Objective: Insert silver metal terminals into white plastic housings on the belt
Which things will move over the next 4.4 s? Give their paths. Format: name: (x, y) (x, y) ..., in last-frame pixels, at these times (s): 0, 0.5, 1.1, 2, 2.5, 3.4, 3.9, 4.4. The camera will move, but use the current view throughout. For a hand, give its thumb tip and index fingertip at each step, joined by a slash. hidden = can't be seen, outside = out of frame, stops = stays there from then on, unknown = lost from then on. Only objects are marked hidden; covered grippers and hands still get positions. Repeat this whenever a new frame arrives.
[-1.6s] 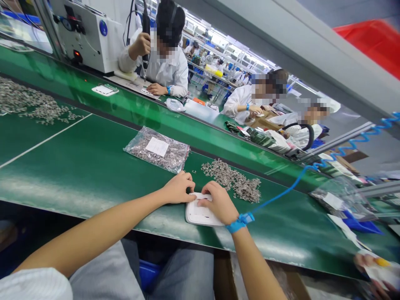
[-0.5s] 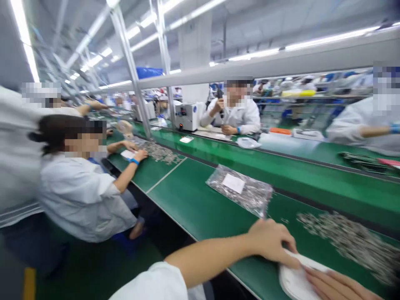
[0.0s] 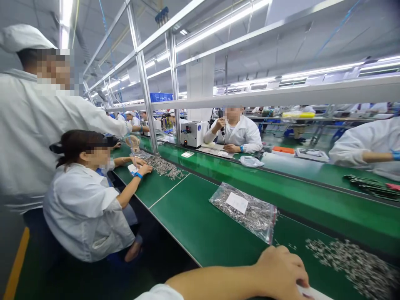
white plastic housing: (314, 296) (282, 279) outside (279, 295) (180, 205) (177, 203) stops
left hand: outside/(304, 286) (278, 278)/(271, 264) (245, 217)/(247, 209) (261, 269)/(257, 261) (175, 201)/(170, 203) (245, 228)/(244, 226) (246, 248)/(241, 243) (247, 249)/(240, 238)

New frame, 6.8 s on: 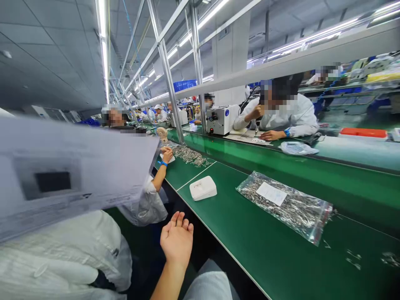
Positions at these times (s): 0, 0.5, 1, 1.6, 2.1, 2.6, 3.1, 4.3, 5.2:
left hand: (171, 221)/(177, 213) (213, 233)/(207, 232) (225, 235)/(223, 233) (221, 227)/(222, 226) unknown

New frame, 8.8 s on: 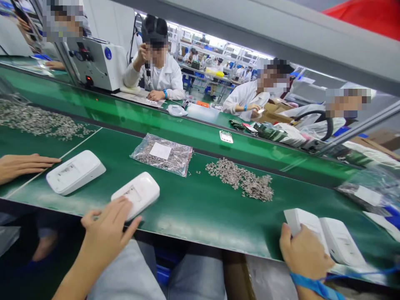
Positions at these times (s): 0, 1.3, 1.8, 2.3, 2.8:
white plastic housing: (136, 196) (127, 185) stops
white plastic housing: (307, 232) (192, 218) (193, 219) (196, 218) (202, 212)
left hand: (137, 215)/(133, 204) (226, 254)/(214, 221) (219, 244)/(212, 224) stops
right hand: (288, 223)/(301, 222) (208, 199)/(206, 203) (201, 205)/(201, 209) (209, 215)/(204, 213) (213, 218)/(202, 215)

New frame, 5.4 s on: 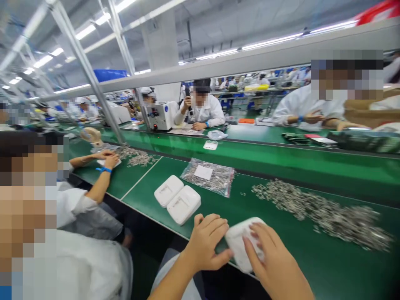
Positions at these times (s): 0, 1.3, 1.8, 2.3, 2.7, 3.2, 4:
white plastic housing: (248, 243) (235, 214) (224, 212) (233, 219) (236, 217) stops
left hand: (230, 248)/(227, 225) (233, 227)/(227, 214) (225, 220)/(222, 219) (224, 219)/(222, 215) (223, 216)/(221, 207) (224, 216)/(224, 207) (225, 215)/(229, 209)

